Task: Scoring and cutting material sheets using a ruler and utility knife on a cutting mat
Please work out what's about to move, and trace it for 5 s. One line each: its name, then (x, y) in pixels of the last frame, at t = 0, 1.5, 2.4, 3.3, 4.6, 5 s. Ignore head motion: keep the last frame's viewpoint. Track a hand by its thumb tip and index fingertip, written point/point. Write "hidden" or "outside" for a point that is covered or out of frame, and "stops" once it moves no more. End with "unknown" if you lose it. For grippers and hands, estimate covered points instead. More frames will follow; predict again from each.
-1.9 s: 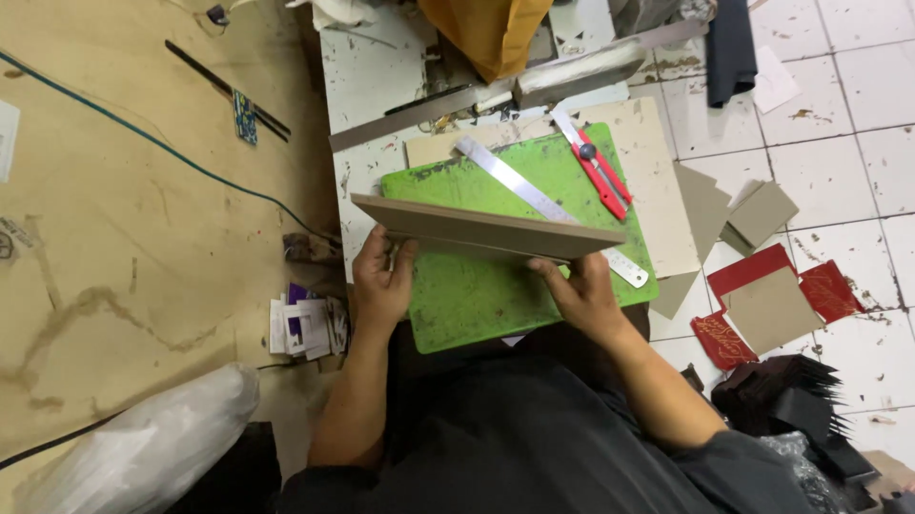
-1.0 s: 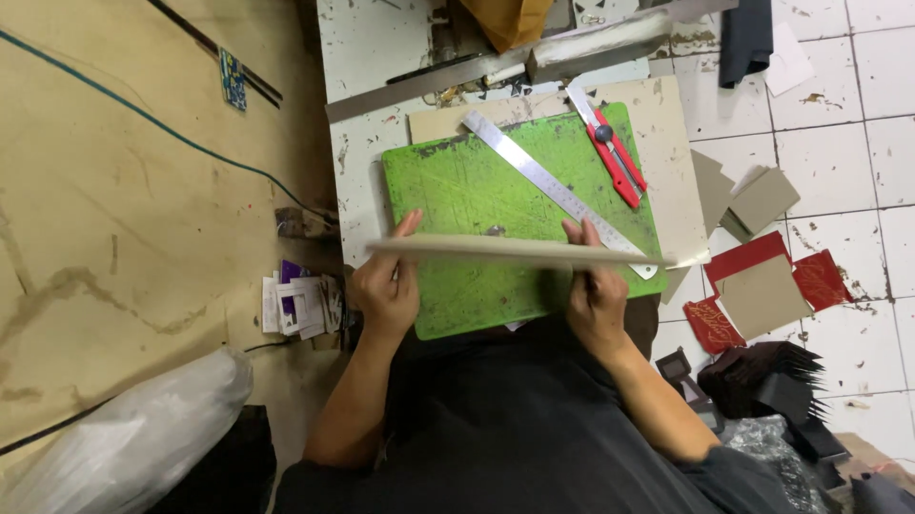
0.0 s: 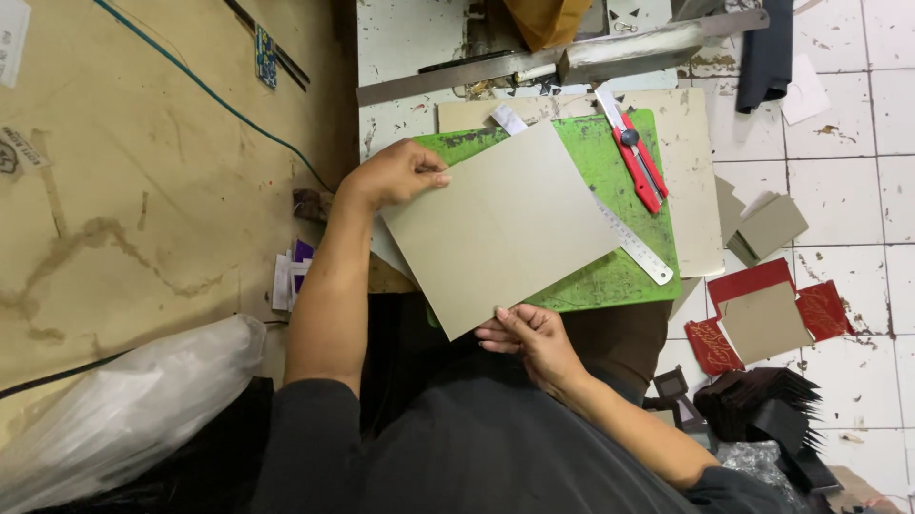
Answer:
short steel ruler: (615, 226) (615, 226) (633, 247) (492, 210) stops
left hand: (445, 181)/(450, 180) (481, 259)/(471, 187) (488, 260)/(461, 185) (487, 261)/(458, 183) (484, 261)/(461, 172) (484, 262)/(461, 174)
right hand: (497, 309)/(493, 323) (590, 272)/(595, 247) (696, 349)/(697, 344) (531, 334)/(539, 302) (525, 320)/(523, 280) (524, 320)/(525, 278)

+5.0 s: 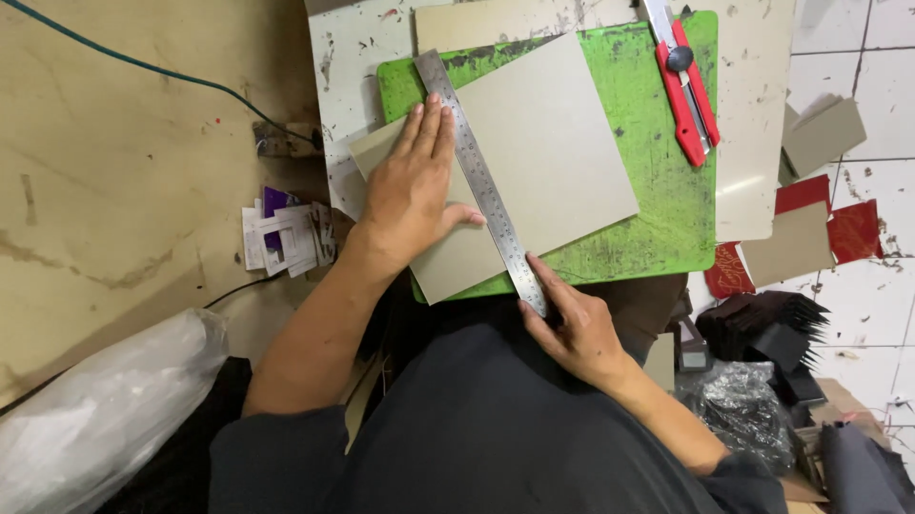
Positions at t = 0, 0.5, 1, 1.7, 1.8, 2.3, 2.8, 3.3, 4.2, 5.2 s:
red utility knife: (683, 77) (683, 77) (683, 77) (668, 80) (603, 128) (505, 126) outside outside outside (473, 132)
left hand: (478, 231)/(447, 117) (479, 232)/(447, 116) (507, 249)/(449, 117) (507, 236)/(458, 129) (507, 235)/(460, 130) (482, 201)/(454, 127) (505, 234)/(455, 123) (507, 233)/(456, 123) (502, 234)/(456, 131) (475, 180)/(451, 129)
right hand: (524, 307)/(527, 258) (527, 305)/(527, 257) (526, 308)/(526, 258) (638, 131)/(649, 92) (595, 174)/(600, 109) (505, 191)/(510, 110) outside outside outside (501, 180)/(475, 124)

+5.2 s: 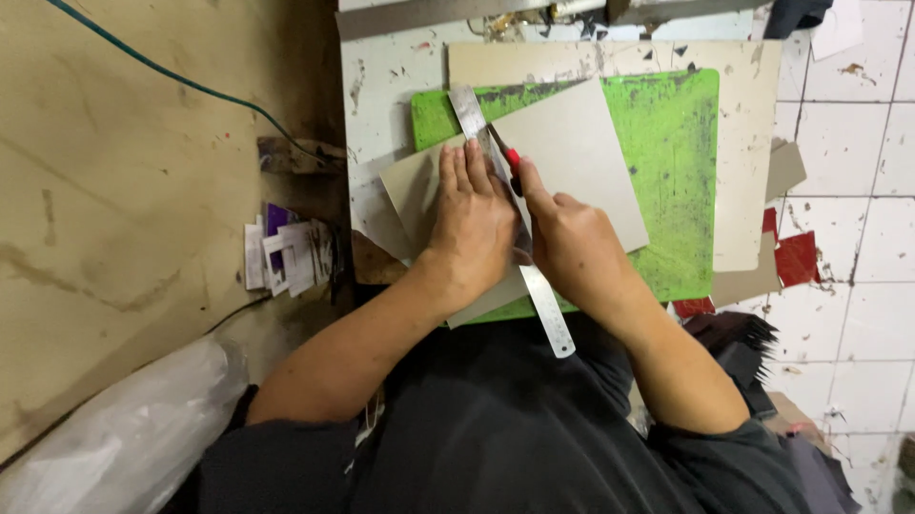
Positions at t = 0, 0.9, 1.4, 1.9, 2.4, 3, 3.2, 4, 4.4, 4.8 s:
red utility knife: (516, 168) (556, 198) (518, 166) (581, 331) (523, 161) (578, 335) (584, 331) (539, 217) (580, 335) (534, 179)
left hand: (510, 212)/(491, 164) (530, 267)/(490, 162) (515, 217)/(497, 158) (529, 264)/(491, 157) (510, 241)/(491, 156) (531, 264)/(488, 161) (530, 265)/(489, 161) (514, 233)/(492, 165) (532, 265)/(490, 164) (531, 264)/(491, 159)
right hand: (538, 214)/(520, 162) (577, 248)/(564, 194) (546, 213)/(524, 163) (613, 406)/(591, 330) (549, 209)/(533, 155) (605, 408)/(588, 336) (627, 408)/(597, 333) (555, 270)/(534, 207) (612, 409)/(591, 335) (552, 237)/(547, 177)

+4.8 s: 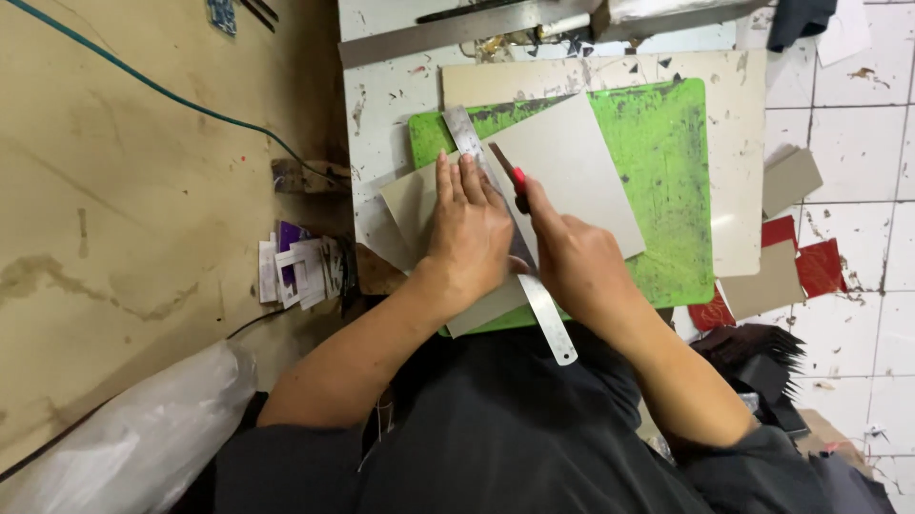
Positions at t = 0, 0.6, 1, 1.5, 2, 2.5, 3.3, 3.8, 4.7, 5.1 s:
red utility knife: (522, 184) (559, 294) (605, 315) (502, 173) (573, 325) (608, 299) (554, 284) (602, 290) (571, 318) (612, 297)
right hand: (542, 239)/(533, 181) (586, 356)/(563, 288) (629, 377)/(605, 312) (530, 216)/(509, 173) (602, 396)/(583, 323) (636, 366)/(624, 292) (580, 347)/(558, 278) (632, 359)/(600, 285) (601, 383)/(578, 312) (639, 365)/(632, 296)

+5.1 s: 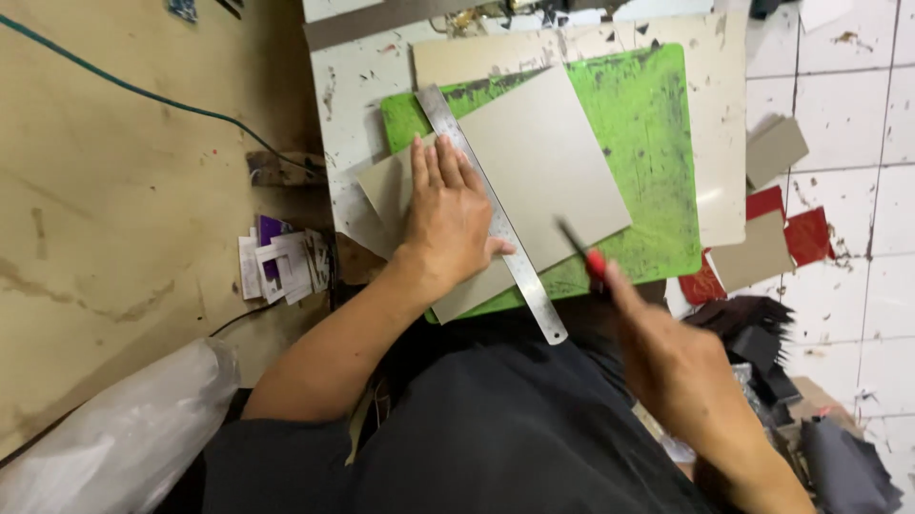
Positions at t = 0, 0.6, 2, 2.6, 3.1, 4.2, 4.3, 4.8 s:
red utility knife: (599, 270) (485, 155) (529, 245) (583, 277) (477, 151) (473, 141) (479, 151) (576, 323)
right hand: (630, 337)/(619, 267) (511, 204)/(486, 155) (557, 308)/(533, 244) (620, 352)/(596, 271) (509, 202)/(478, 148) (510, 195)/(481, 143) (512, 204)/(482, 151) (624, 408)/(584, 317)

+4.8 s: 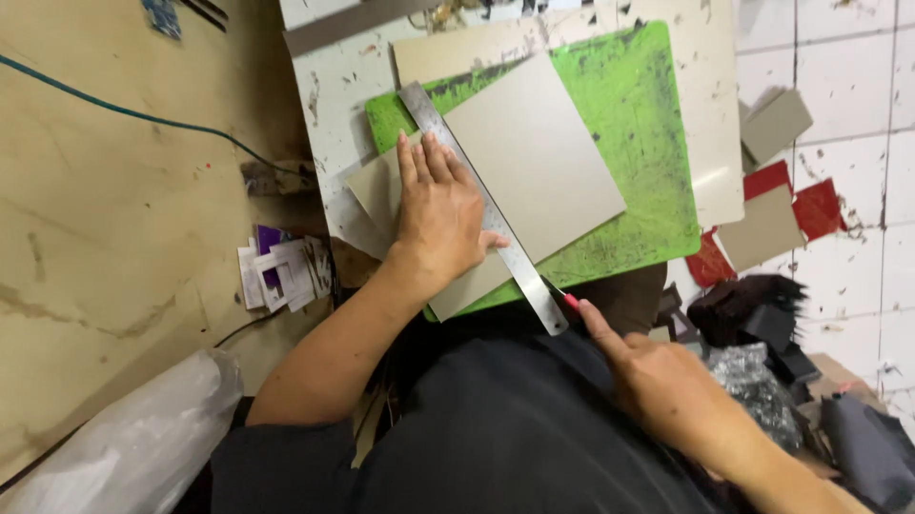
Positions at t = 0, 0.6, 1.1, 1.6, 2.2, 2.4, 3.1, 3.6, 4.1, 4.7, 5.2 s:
short steel ruler: (485, 208) (485, 208) (485, 208) (485, 208) (485, 208) (485, 208) (485, 208) (485, 208) (489, 213) (646, 122) (666, 125)
red utility knife: (575, 306) (463, 136) (571, 291) (526, 184) (481, 163) (547, 265) (552, 252) (462, 136) (545, 229) (674, 203) (689, 209)
left hand: (510, 243)/(448, 147) (504, 237)/(465, 137) (512, 242)/(447, 146) (504, 246)/(446, 151) (504, 246)/(447, 149) (503, 244)/(447, 150) (509, 249)/(447, 154) (509, 249)/(447, 149) (503, 242)/(452, 150) (394, 134)/(388, 144) (359, 153)/(366, 159)
right hand: (628, 388)/(583, 299) (507, 207)/(473, 133) (623, 356)/(581, 282) (545, 229)/(530, 175) (515, 215)/(480, 157) (588, 325)/(555, 262) (561, 275)/(555, 231) (495, 195)/(468, 129) (530, 276)/(544, 208) (642, 229)/(672, 177) (586, 132)/(598, 83)

